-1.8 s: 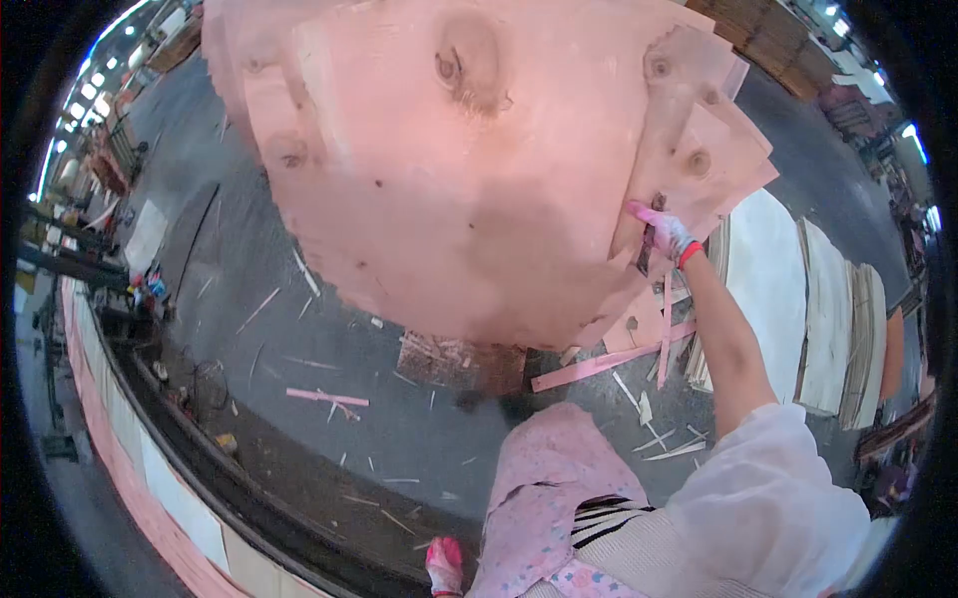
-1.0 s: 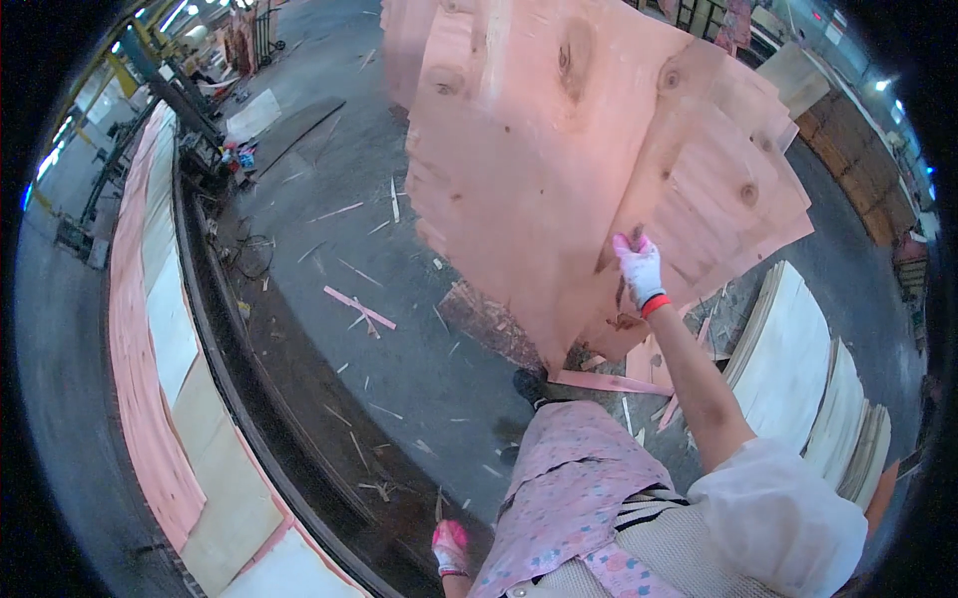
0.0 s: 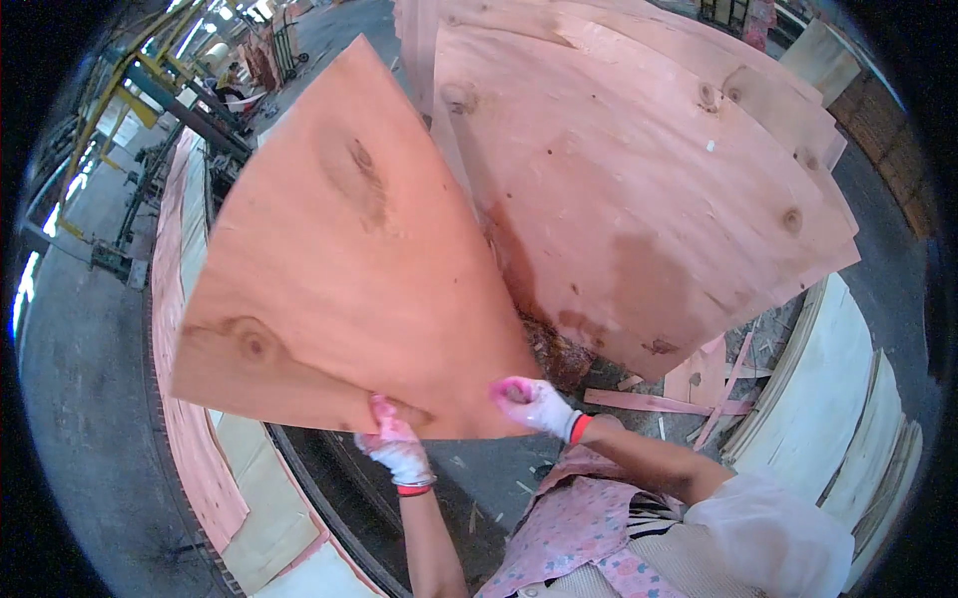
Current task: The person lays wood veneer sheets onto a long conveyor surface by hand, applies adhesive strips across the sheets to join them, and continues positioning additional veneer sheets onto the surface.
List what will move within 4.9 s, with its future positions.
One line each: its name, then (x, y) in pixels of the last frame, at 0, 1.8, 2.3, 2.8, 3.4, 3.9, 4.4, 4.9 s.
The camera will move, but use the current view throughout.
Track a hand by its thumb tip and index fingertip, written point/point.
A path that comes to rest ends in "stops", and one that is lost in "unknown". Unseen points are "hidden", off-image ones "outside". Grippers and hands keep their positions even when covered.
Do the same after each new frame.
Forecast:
large pink veneer sheet: (352, 277) outside outside hidden outside outside outside outside

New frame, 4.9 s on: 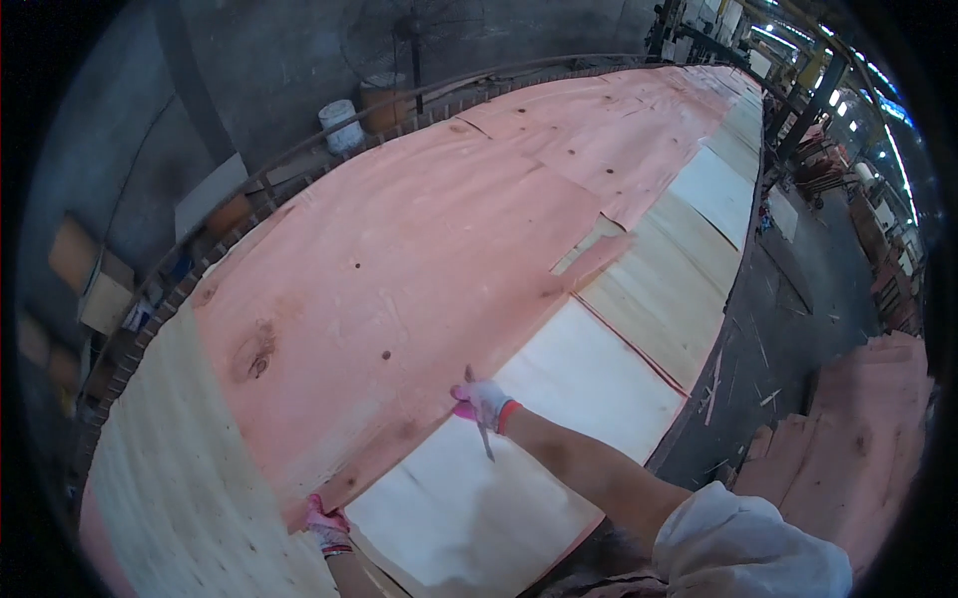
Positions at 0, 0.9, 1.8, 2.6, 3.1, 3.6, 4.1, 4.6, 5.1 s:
large pink veneer sheet: (382, 292) (386, 292) (380, 285) (387, 293) (469, 255) stops
left hand: (307, 495)/(316, 487) (315, 520)/(322, 500) (299, 488)/(308, 484) (296, 491)/(299, 490) (321, 474)/(289, 471) (519, 487)/(500, 474) (633, 548)/(628, 534) (591, 577)/(579, 581) outside
right hand: (453, 387)/(457, 384) (461, 391)/(457, 394) (446, 384)/(444, 383) (447, 374)/(446, 387) (574, 508)/(572, 516) (655, 551)/(648, 548) outside outside outside

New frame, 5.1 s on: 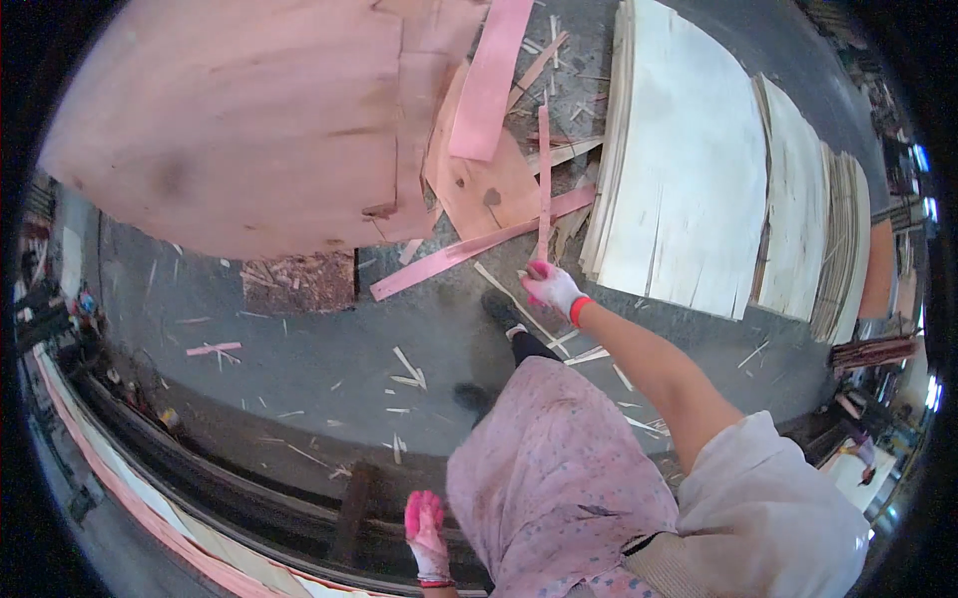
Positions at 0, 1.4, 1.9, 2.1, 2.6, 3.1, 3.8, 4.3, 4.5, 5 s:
metal veneer knife: hidden (471, 329) (384, 449) (311, 474) (217, 564) (134, 550) (193, 571) (213, 581) (216, 584) (213, 547)
long pink veneer strip: (482, 242) (448, 318) (367, 481) (304, 527) (247, 586) (199, 574) (243, 579) (253, 576) (267, 580) (284, 561)
left hand: (425, 507)/(417, 494) (420, 447)/(417, 446) (308, 490)/(315, 473) (253, 560)/(244, 517) (240, 585)/(232, 581) (207, 571)/(207, 564) (243, 576)/(252, 574) (249, 569)/(259, 569) (258, 562)/(263, 562) (258, 563)/(270, 562)
right hand: (523, 281)/(529, 271) (452, 305)/(453, 310) (341, 448)/(351, 457) (286, 479)/(297, 482) (225, 581)/(232, 570) (148, 565)/(147, 561) (198, 577)/(200, 572) (218, 584)/(221, 584) (228, 588)/(234, 597) (215, 555)/(210, 550)

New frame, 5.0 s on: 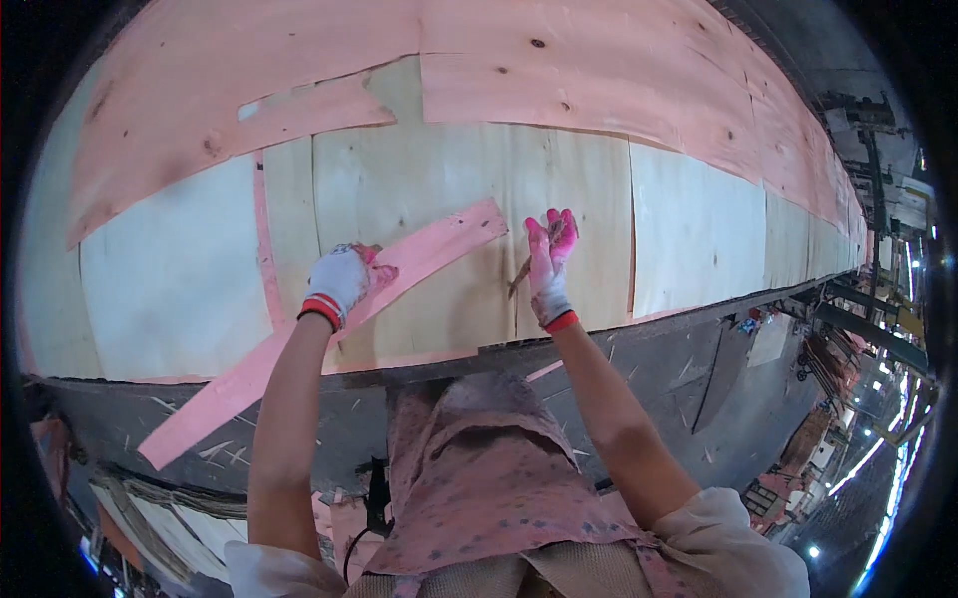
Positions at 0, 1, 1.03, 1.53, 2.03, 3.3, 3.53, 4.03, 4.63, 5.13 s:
metal veneer knife: (536, 254) (467, 308) (470, 309) (481, 292) (469, 119) (489, 248) (565, 260) (425, 259) (559, 243) (562, 244)
long pink veneer strip: (322, 321) (321, 336) (319, 333) (303, 337) (306, 336) (359, 310) (388, 297) (345, 312) (344, 303) (365, 397)
short pink veneer patch: hidden hidden hidden (443, 274) (407, 83) (395, 89) stops
left hand: (389, 272)/(368, 257) (401, 264)/(377, 262) (399, 266)/(374, 263) (392, 264)/(372, 257) (399, 269)/(369, 267) (366, 297)/(368, 268) (349, 298)/(360, 287) (374, 278)/(364, 273) (376, 278)/(356, 272) (399, 339)/(378, 331)
right hand: (542, 225)/(569, 207) (454, 298)/(461, 294) (459, 300)/(466, 296) (429, 290)/(432, 276) (433, 111)/(428, 90) (469, 251)/(473, 250) (545, 218)/(540, 220) (409, 254)/(419, 261) (536, 239)/(559, 223) (534, 246)/(530, 229)

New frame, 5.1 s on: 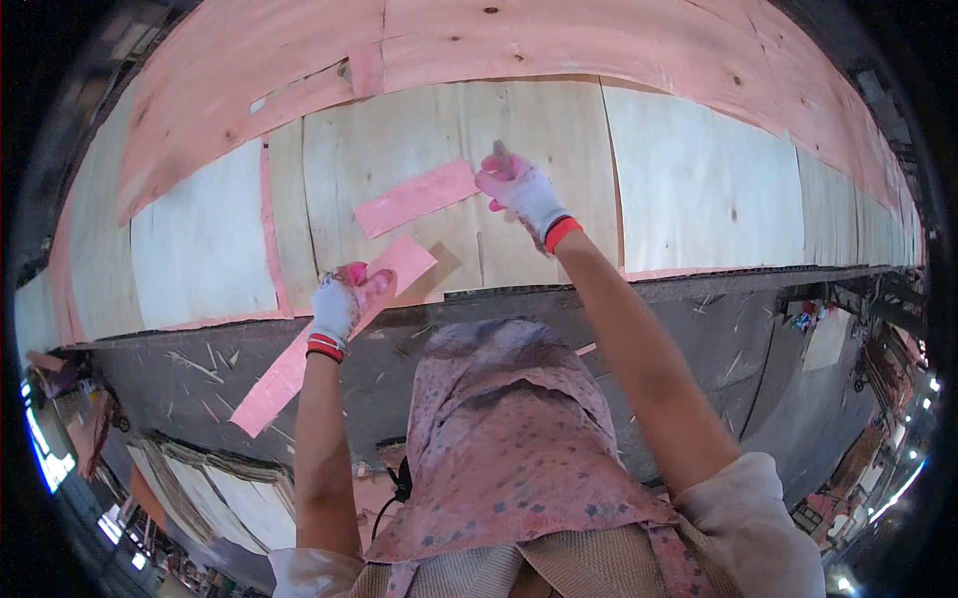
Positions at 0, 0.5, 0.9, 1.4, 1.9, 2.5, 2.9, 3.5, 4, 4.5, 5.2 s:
metal veneer knife: (512, 179) (463, 178) outside outside outside (410, 113) (481, 158) (485, 168) (490, 234) (477, 138) (350, 42)
long pink veneer strip: (329, 332) (313, 313) (277, 254) (309, 204) (313, 210) (273, 240) (339, 211) (424, 185) (440, 202) (369, 228) (385, 229)
pink veneer patch: (416, 197) (415, 201) (373, 3) outside stops
pink veneer patch: hidden hidden hidden hidden hidden hidden hidden hidden hidden (437, 89) (279, 71)
left hand: (362, 279)/(349, 274) (350, 251)/(338, 252) (278, 232)/(283, 227) (298, 214)/(298, 214) (301, 219)/(299, 221) (319, 190)/(317, 190) (366, 160)/(384, 147) (404, 198)/(393, 196) (408, 202)/(393, 201) (409, 197)/(396, 196) (366, 212)/(379, 215)
right hand: (471, 178)/(483, 170) (447, 192)/(471, 167) outside outside outside (385, 123)/(395, 117) (452, 170)/(450, 170) (476, 159)/(485, 165) (473, 219)/(492, 232) (465, 128)/(468, 117) (326, 67)/(316, 69)

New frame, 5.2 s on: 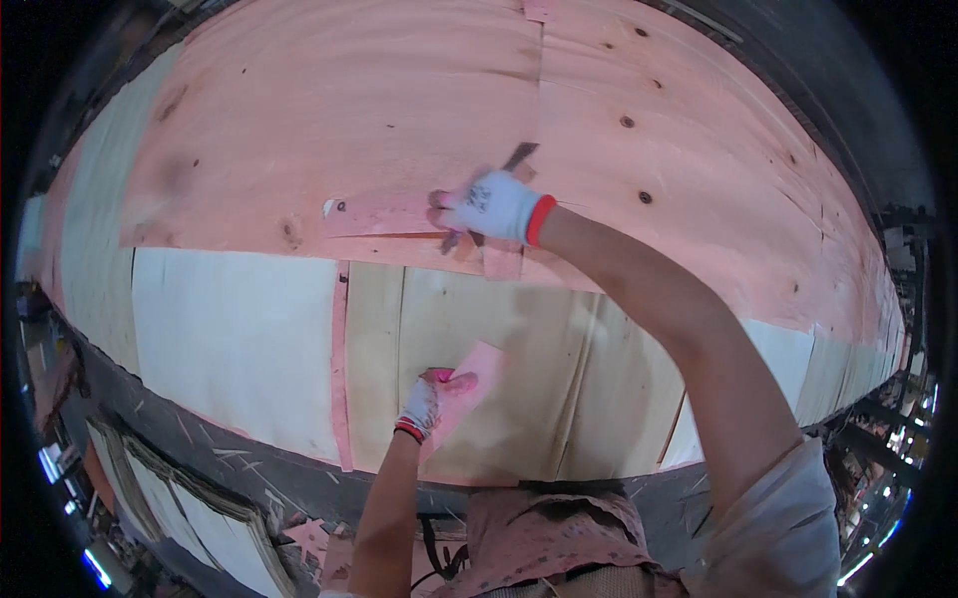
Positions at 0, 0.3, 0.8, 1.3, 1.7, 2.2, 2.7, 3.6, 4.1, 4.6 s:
metal veneer knife: (491, 197) (498, 225) (626, 385) (664, 537) (688, 570) (760, 508) (752, 421) (794, 429) (811, 345) (802, 339)
long pink veneer strip: (457, 396) (459, 400) (437, 388) (636, 522) (674, 554) (741, 492) (740, 420) (765, 414) (760, 413) (759, 420)
small pink veneer patch: hidden hidden hidden hidden hidden hidden hidden (795, 409) (812, 330) (800, 322)
left hand: (440, 375)/(449, 374) (450, 392)/(442, 385) (436, 365)/(430, 368) (636, 522)/(618, 509) (673, 556)/(666, 544) (726, 484)/(723, 479) (732, 414)/(724, 404) (768, 420)/(760, 417) (765, 406)/(757, 407) (761, 416)/(757, 414)
right hand: (451, 220)/(435, 214) (462, 234)/(451, 226) (601, 353)/(588, 338) (663, 535)/(661, 525) (693, 564)/(688, 561) (765, 501)/(760, 495) (756, 421)/(747, 417) (795, 419)/(794, 410) (814, 338)/(814, 330) (810, 323)/(805, 320)

